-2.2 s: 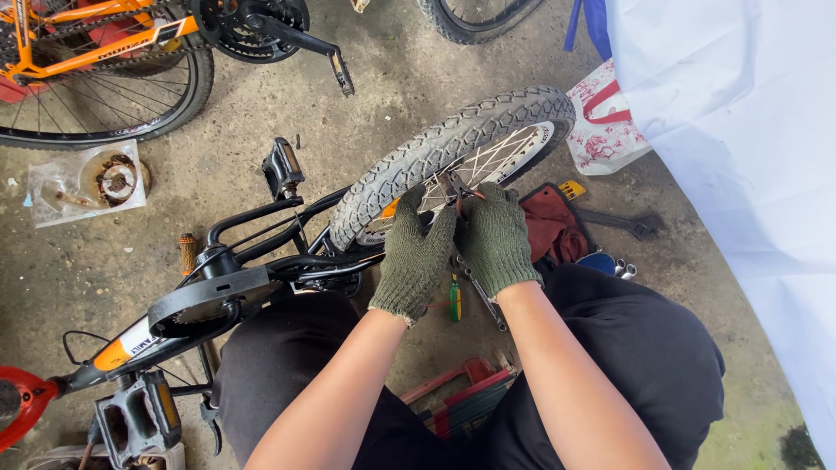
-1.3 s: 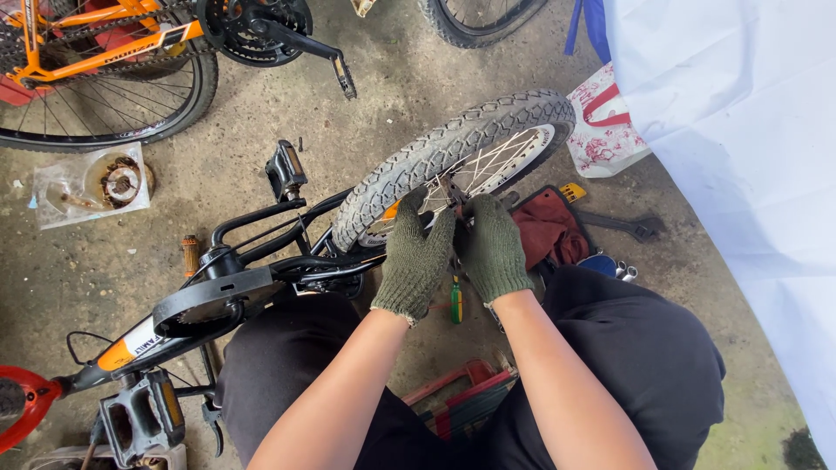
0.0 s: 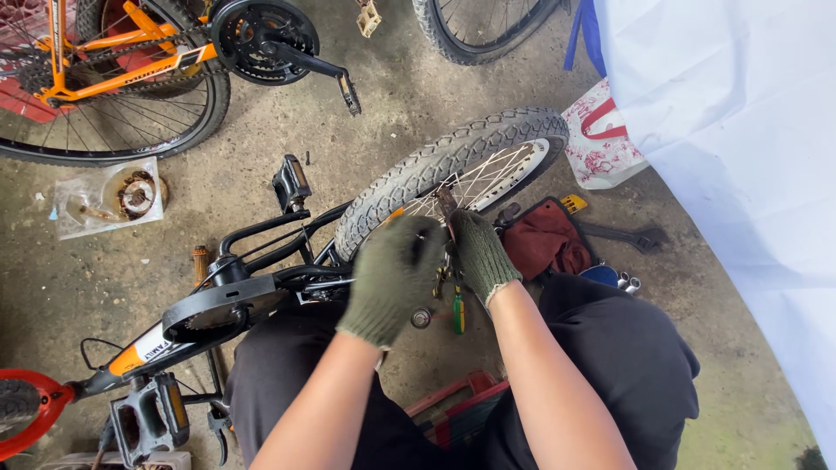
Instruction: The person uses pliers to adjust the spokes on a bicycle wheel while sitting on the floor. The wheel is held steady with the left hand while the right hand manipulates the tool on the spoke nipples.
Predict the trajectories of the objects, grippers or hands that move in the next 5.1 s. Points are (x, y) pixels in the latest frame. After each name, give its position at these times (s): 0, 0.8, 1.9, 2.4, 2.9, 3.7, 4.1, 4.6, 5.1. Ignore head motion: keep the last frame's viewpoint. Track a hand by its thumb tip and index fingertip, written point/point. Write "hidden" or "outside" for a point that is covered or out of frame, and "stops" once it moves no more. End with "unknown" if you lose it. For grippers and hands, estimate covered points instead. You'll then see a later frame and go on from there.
pliers with dark red handles: (449, 210) (447, 201) (443, 208) (440, 214) (452, 218) (463, 229) (452, 218) stops
left hand: (442, 233)/(441, 227) (421, 194)/(397, 160) (422, 185)/(398, 155) (422, 185)/(400, 156) (429, 183)/(401, 155) (433, 180)/(403, 153) (434, 184)/(404, 154) stops
right hand: (465, 205)/(446, 222) (463, 214)/(446, 225) (440, 218)/(441, 221) (437, 232)/(443, 219) (449, 227)/(449, 253) (445, 236)/(463, 228) (441, 230)/(454, 228) (435, 227)/(456, 224) (436, 222)/(453, 224)

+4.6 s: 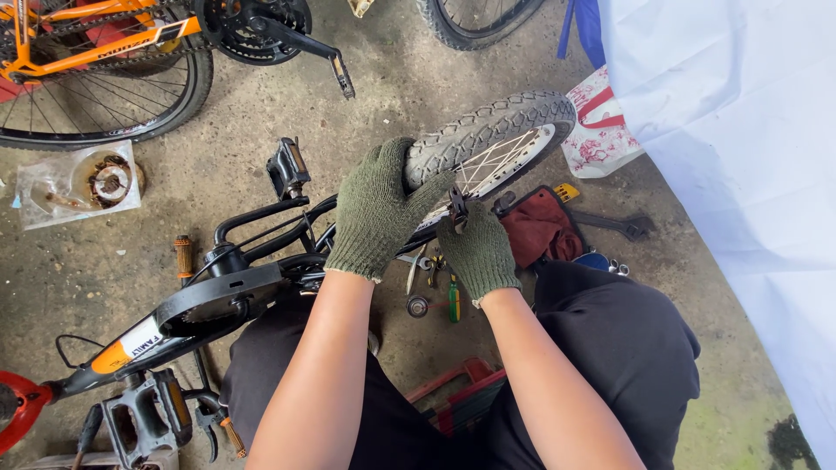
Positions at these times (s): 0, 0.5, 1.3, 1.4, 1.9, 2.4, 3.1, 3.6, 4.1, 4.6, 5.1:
right hand: (440, 220)/(460, 217) (441, 214)/(457, 217) (442, 221)/(451, 222) (442, 219)/(449, 220) (445, 220)/(448, 224) (426, 241)/(457, 224) (438, 224)/(468, 209) (446, 221)/(476, 202) (452, 221)/(476, 202) (459, 215)/(473, 205) (443, 218)/(457, 213)

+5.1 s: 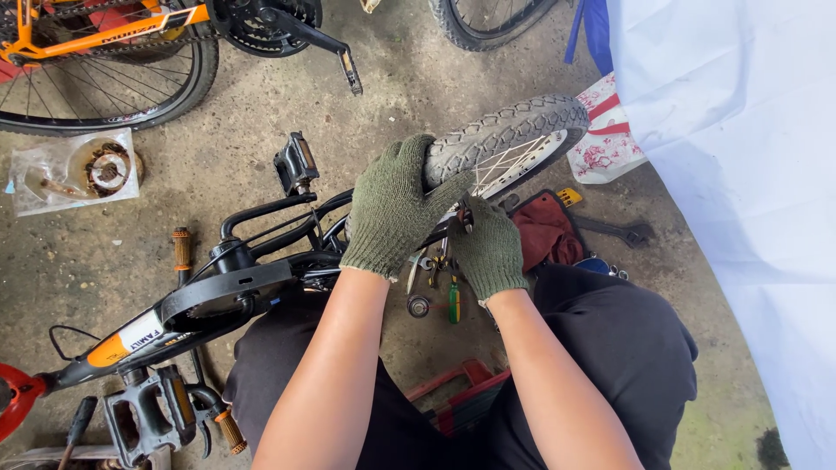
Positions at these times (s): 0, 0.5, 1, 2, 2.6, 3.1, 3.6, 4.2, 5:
left hand: (469, 177)/(435, 144) (467, 175)/(435, 144) (466, 175)/(436, 143) (468, 199)/(462, 217) (457, 204)/(454, 211) (455, 206)/(450, 209) (451, 203)/(444, 205) (451, 208)/(445, 219) (445, 210)/(441, 221)
right hand: (450, 218)/(462, 213) (453, 215)/(457, 209) (454, 215)/(458, 206) (464, 217)/(468, 204) (464, 215)/(467, 203) (471, 224)/(466, 201) (469, 229)/(471, 203) (463, 225)/(462, 208) (482, 232)/(480, 202)

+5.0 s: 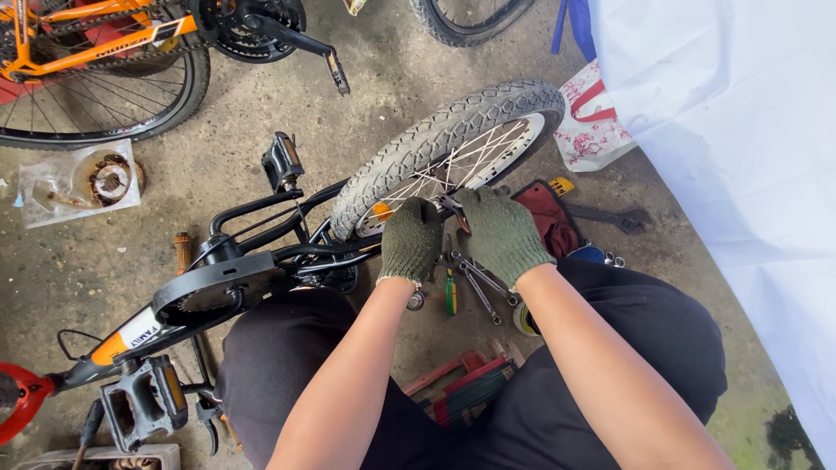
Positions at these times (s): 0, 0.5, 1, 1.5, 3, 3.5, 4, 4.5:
pliers with dark red handles: (456, 211) (449, 203) (449, 208) (446, 199) (490, 230) (474, 215) (453, 188) (448, 181)
left hand: (430, 205)/(427, 217) (434, 207)/(432, 215) (441, 213)/(433, 216) (444, 219)/(436, 219) (352, 167)/(349, 168) (333, 112)/(314, 122) (357, 113)/(311, 56) (422, 152)/(418, 117)
right hand: (467, 225)/(463, 195) (449, 199)/(458, 184) (460, 213)/(455, 189) (460, 214)/(464, 184) (490, 255)/(495, 226) (471, 237)/(481, 214) (449, 204)/(461, 201) (449, 184)/(446, 184)

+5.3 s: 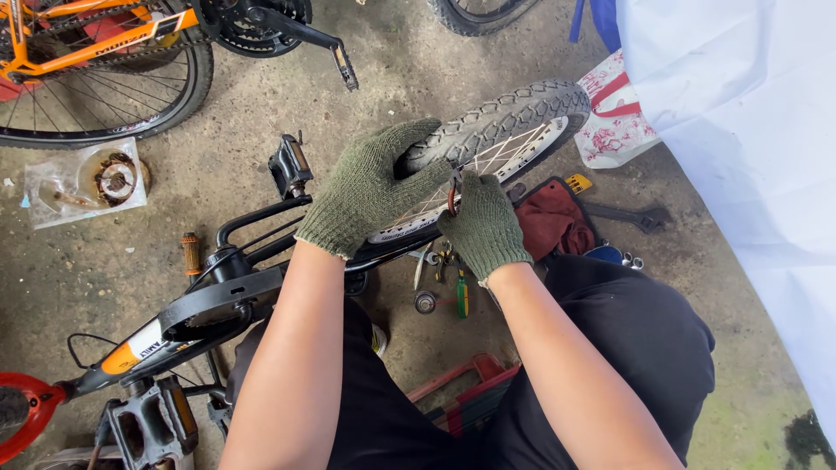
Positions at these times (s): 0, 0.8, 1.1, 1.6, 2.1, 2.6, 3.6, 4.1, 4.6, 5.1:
pliers with dark red handles: (455, 192) (453, 191) (454, 190) (462, 196) (459, 184) (463, 196) (474, 204) stops
right hand: (441, 215)/(459, 180) (444, 199)/(457, 164) (434, 209)/(456, 190) (448, 204)/(458, 199) (460, 193)/(456, 187) (477, 180)/(470, 203) (483, 193)/(469, 205) stops

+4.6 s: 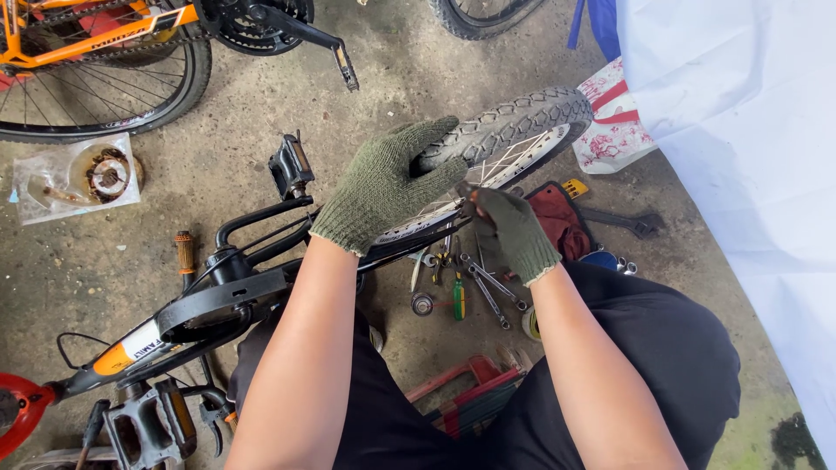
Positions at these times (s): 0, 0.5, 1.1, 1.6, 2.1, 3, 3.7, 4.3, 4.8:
pliers with dark red handles: (472, 198) (470, 202) (470, 202) (472, 207) (478, 202) (487, 205) (490, 211) (491, 216) (463, 216)
left hand: (460, 168)/(454, 124) (460, 169)/(455, 125) (463, 168)/(457, 124) (465, 168)/(458, 127) (450, 175)/(444, 131) (424, 206)/(420, 144) (431, 210)/(431, 126) (436, 203)/(435, 128) (458, 192)/(445, 122)
right hand: (480, 196)/(468, 194) (481, 197)/(470, 198) (482, 199)/(468, 200) (488, 204)/(471, 211) (484, 207)/(480, 200) (472, 225)/(480, 206) (478, 221)/(497, 221) (476, 237)/(488, 221) (448, 242)/(459, 222)

